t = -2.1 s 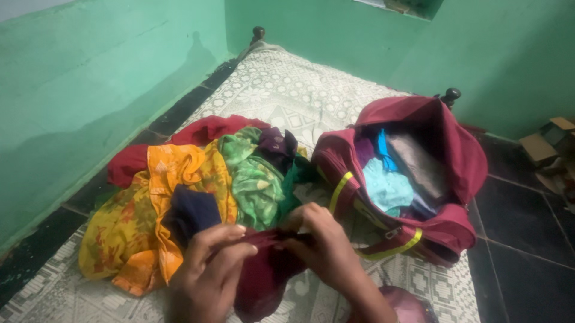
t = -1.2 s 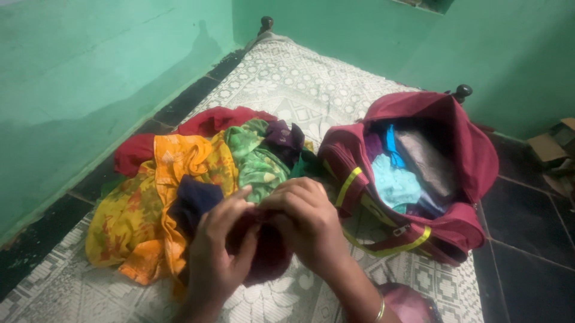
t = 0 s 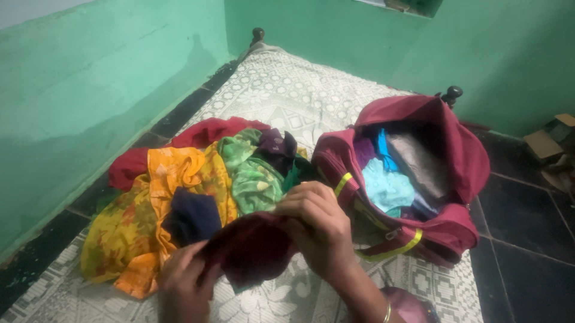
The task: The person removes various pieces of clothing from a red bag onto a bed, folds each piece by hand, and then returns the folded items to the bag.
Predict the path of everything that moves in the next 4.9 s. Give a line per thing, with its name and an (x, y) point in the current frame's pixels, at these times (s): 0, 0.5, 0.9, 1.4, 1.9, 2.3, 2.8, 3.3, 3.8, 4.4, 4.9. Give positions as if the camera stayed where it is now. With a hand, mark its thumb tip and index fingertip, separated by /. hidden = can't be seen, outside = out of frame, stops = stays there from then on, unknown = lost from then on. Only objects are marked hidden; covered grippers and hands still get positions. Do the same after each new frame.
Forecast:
maroon garment: (252, 249) (253, 244) (251, 240) (243, 244) (236, 244) (236, 252) (237, 255) (230, 222) (230, 217) (221, 223) (228, 230)
left hand: (218, 263)/(211, 247) (198, 262)/(191, 249) (187, 264)/(181, 251) (162, 269)/(156, 255) (137, 275)/(142, 258) (146, 274)/(148, 258) (163, 270)/(159, 258) (192, 260)/(186, 256) (183, 253)/(175, 244) (169, 253)/(164, 242) (228, 286)/(233, 262)
right hand: (282, 220)/(281, 210) (297, 206)/(298, 200) (298, 207)/(304, 198) (303, 210)/(309, 201) (322, 197)/(325, 190) (323, 210)/(326, 208) (313, 210)/(319, 207) (251, 164)/(255, 148) (218, 280)/(219, 243) (240, 262)/(235, 246) (234, 270)/(228, 264)

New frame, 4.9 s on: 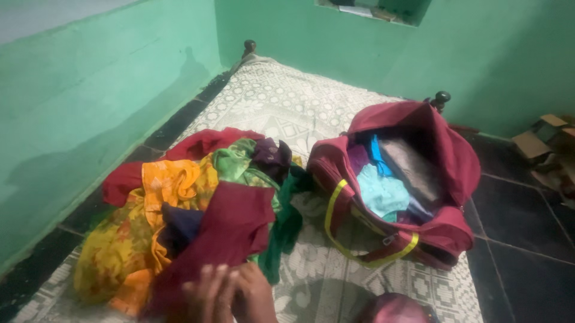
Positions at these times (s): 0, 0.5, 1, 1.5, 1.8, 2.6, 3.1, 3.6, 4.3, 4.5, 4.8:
maroon garment: (223, 242) (233, 244) (239, 245) (239, 247) (240, 247) (246, 247) (248, 252) (248, 249) (263, 237) (281, 228) (313, 193)
left hand: (224, 301)/(228, 276) (225, 289)/(220, 272) (237, 282)/(231, 259) (230, 285)/(233, 269) (225, 289)/(227, 275) (232, 289)/(237, 265) (231, 302)/(232, 287) (236, 295)/(235, 278) (261, 159)/(265, 142) (284, 151)/(288, 142) (302, 128)/(304, 127)
right hand: (230, 284)/(223, 278) (240, 287)/(248, 265) (247, 283)/(254, 276) (242, 288)/(249, 282) (246, 282)/(247, 277) (243, 288)/(242, 278) (242, 299)/(246, 288) (247, 294)/(250, 283) (265, 175)/(268, 167) (292, 159)/(294, 152) (326, 150)/(329, 143)

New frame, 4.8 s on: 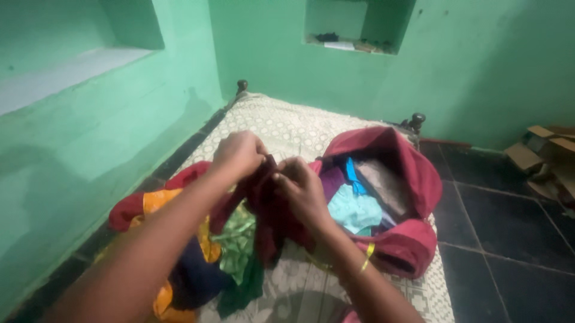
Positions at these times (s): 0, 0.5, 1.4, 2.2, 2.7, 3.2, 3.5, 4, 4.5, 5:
maroon garment: (270, 211) (270, 203) (273, 204) (268, 217) (264, 209) (267, 200) (265, 197) (274, 189) (258, 180) (249, 173)
left hand: (261, 158)/(264, 157) (270, 149)/(272, 146) (275, 156)/(274, 157) (271, 168)/(273, 164) (259, 173)/(257, 167) (254, 180)/(253, 175) (248, 186)/(251, 180) (237, 175)/(231, 175) (229, 147)/(227, 145) (230, 122)/(226, 105)
right hand: (275, 175)/(277, 170) (285, 167)/(285, 161) (282, 167)/(283, 164) (276, 172)/(280, 169) (269, 171)/(267, 164) (274, 168)/(272, 160) (276, 164)/(275, 156) (294, 164)/(295, 159) (307, 163)/(308, 159) (307, 164)/(310, 159)

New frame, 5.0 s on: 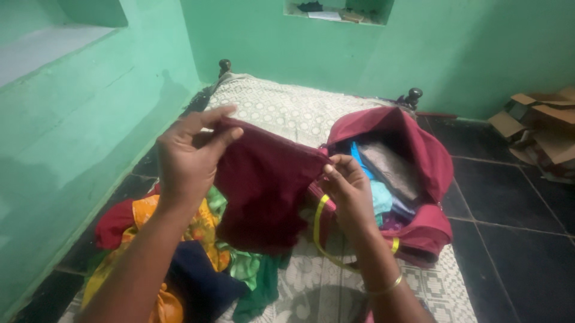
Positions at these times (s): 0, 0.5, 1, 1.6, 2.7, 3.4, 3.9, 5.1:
maroon garment: (265, 188) (276, 193) (273, 198) (290, 220) (285, 213) (291, 201) (281, 199) (287, 213)
left hand: (240, 130)/(234, 108) (250, 118)/(248, 107) (244, 113)/(243, 106) (252, 171)/(271, 181) (275, 181)/(253, 171) (277, 195)/(278, 163) (259, 166)/(266, 164) (278, 187)/(270, 186)
right hand: (328, 167)/(331, 161) (329, 184)/(327, 162) (294, 217)/(291, 207) (319, 178)/(307, 175) (312, 191)/(321, 177) (315, 193)/(309, 185) (304, 205)/(300, 196) (301, 207)/(294, 200)

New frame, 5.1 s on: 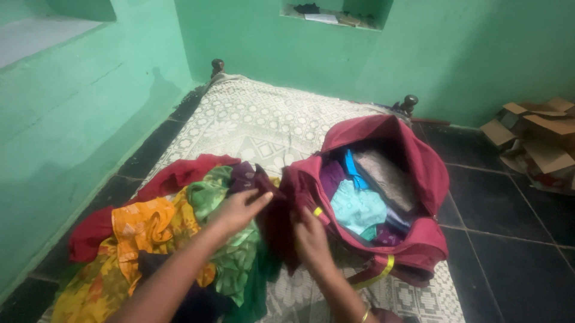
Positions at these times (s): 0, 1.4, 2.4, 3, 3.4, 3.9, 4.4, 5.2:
maroon garment: (280, 224) (294, 201) (352, 205) (349, 207) (344, 176) (356, 164) (372, 196) (378, 211)
left hand: (271, 197)/(262, 195) (283, 174)/(292, 179) (333, 238)/(349, 183) (325, 186)/(325, 185) (332, 153)/(331, 163) (358, 150)/(353, 150) (387, 229)/(397, 212) (395, 233)/(406, 227)
right hand: (295, 218)/(288, 210) (316, 226)/(296, 211) (359, 214)/(348, 207) (464, 243)/(466, 231) (464, 285)/(470, 279) (408, 290)/(427, 279) (412, 284)/(431, 277) (410, 293)/(430, 286)

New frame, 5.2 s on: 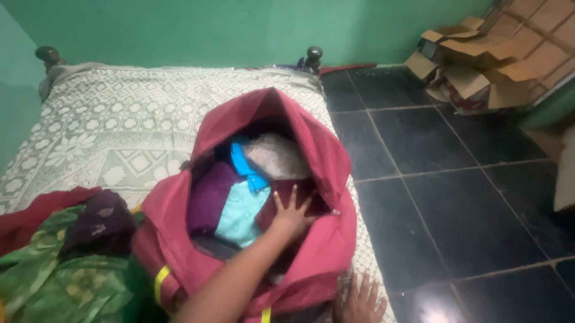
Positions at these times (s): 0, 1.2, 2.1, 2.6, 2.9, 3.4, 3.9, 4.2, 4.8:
maroon garment: (289, 206) (291, 221) stops
left hand: (311, 227)/(323, 215) (159, 173)/(133, 153) (49, 289)/(52, 280) outside outside outside outside outside outside
right hand: (338, 287)/(356, 273) (341, 285)/(355, 269) (338, 289)/(351, 267) (297, 303)/(308, 279) (243, 316)/(248, 293) outside outside outside outside

